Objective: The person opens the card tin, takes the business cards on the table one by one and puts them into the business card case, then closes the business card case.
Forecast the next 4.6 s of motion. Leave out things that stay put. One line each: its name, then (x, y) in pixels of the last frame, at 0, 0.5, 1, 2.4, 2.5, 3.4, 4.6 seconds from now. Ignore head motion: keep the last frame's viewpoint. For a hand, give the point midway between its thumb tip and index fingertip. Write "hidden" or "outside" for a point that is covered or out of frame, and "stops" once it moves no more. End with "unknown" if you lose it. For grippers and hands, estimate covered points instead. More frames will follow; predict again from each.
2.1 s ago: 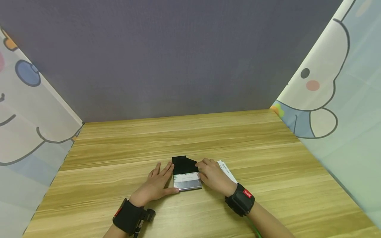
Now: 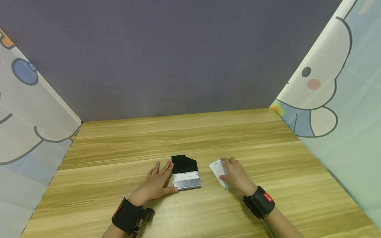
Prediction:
white business card with black text: (220, 172) (219, 170) (219, 167) (198, 164) (196, 164) (183, 167) (183, 172)
right hand: (221, 172) (221, 169) (220, 167) (200, 163) (198, 164) (185, 166) (184, 169)

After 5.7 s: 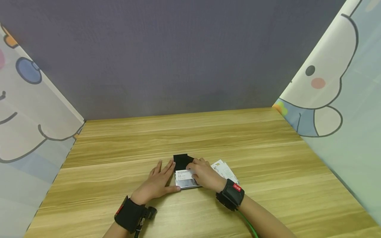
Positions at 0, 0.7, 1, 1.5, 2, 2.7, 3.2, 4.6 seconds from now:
right hand: (188, 176) (189, 177) (190, 175) (203, 173) (218, 172) (224, 174) stops

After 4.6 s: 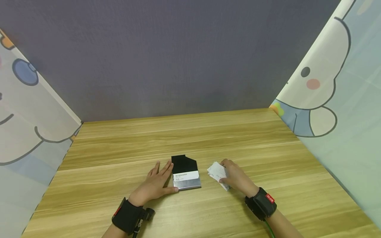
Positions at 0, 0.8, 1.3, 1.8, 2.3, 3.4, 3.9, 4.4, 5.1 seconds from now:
white business card with small dark logo: (217, 171) (214, 169) (208, 167) (200, 166) (191, 167) (184, 169) (184, 172) (183, 174) (183, 177)
right hand: (221, 177) (219, 168) (212, 165) (204, 164) (195, 165) (186, 167) (185, 169) (187, 173) (188, 177)

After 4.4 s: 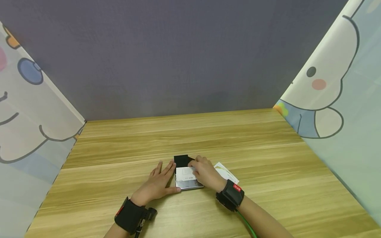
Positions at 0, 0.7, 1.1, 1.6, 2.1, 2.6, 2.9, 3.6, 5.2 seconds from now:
white business card with yellow curve: (226, 173) (226, 173) (226, 173) (226, 173) (222, 173) (222, 172) (222, 172) (222, 165) (198, 165)
right hand: (190, 173) (191, 178) (198, 174) (219, 176) (227, 182) (226, 181) (226, 181) (226, 172) (202, 165)

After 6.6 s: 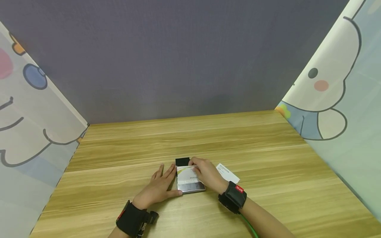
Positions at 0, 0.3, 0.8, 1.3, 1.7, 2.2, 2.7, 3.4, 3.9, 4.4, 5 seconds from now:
right hand: (190, 171) (190, 172) (190, 173) (191, 176) (192, 180) (192, 182) (193, 181) (210, 177) (222, 175) (225, 178) (226, 179)

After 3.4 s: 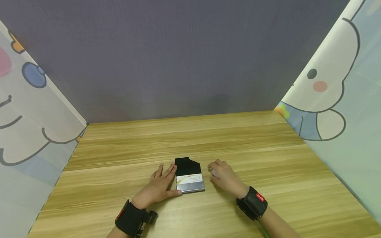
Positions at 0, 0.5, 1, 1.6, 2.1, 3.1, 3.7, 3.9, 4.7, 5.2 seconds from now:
white business card with lines of text: (214, 173) (214, 173) (222, 173) (222, 173) (222, 173) (222, 172) (214, 167) (210, 168) (196, 167) (187, 169)
right hand: (209, 177) (221, 175) (224, 178) (225, 179) (225, 180) (227, 171) (218, 167) (214, 167) (198, 165) (191, 167)

